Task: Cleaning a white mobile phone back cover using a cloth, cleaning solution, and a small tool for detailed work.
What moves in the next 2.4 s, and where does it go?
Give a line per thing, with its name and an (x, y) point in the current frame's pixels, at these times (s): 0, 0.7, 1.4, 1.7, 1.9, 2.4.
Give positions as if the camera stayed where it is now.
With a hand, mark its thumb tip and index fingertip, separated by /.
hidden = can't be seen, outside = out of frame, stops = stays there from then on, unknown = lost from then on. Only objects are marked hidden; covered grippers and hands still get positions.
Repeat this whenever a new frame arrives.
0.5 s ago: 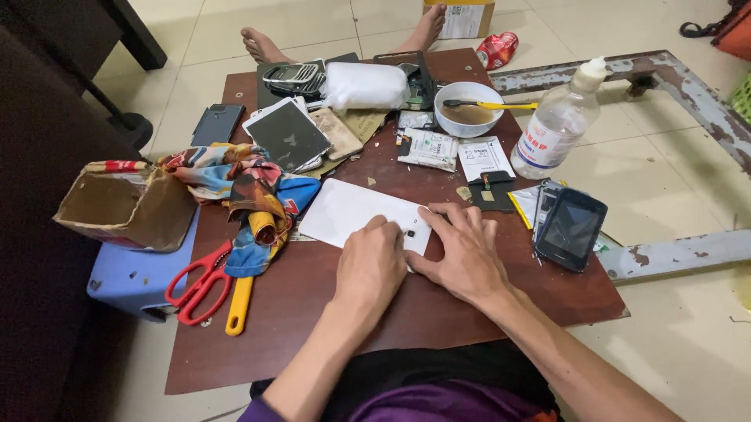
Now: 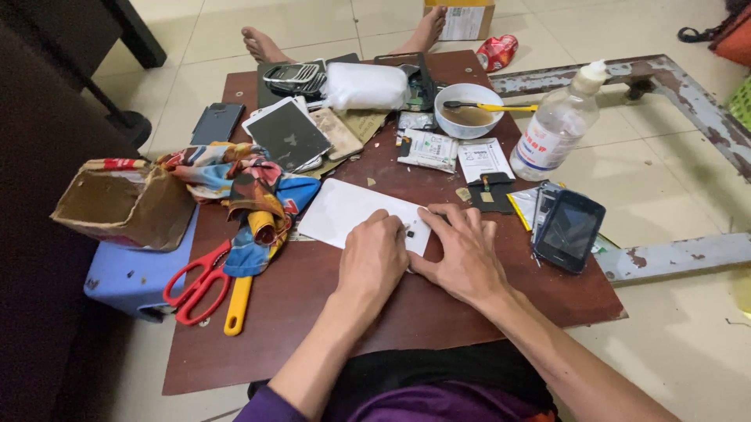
left hand: (397, 232)/(397, 235) (395, 244)/(397, 247) (391, 224)/(395, 220) stops

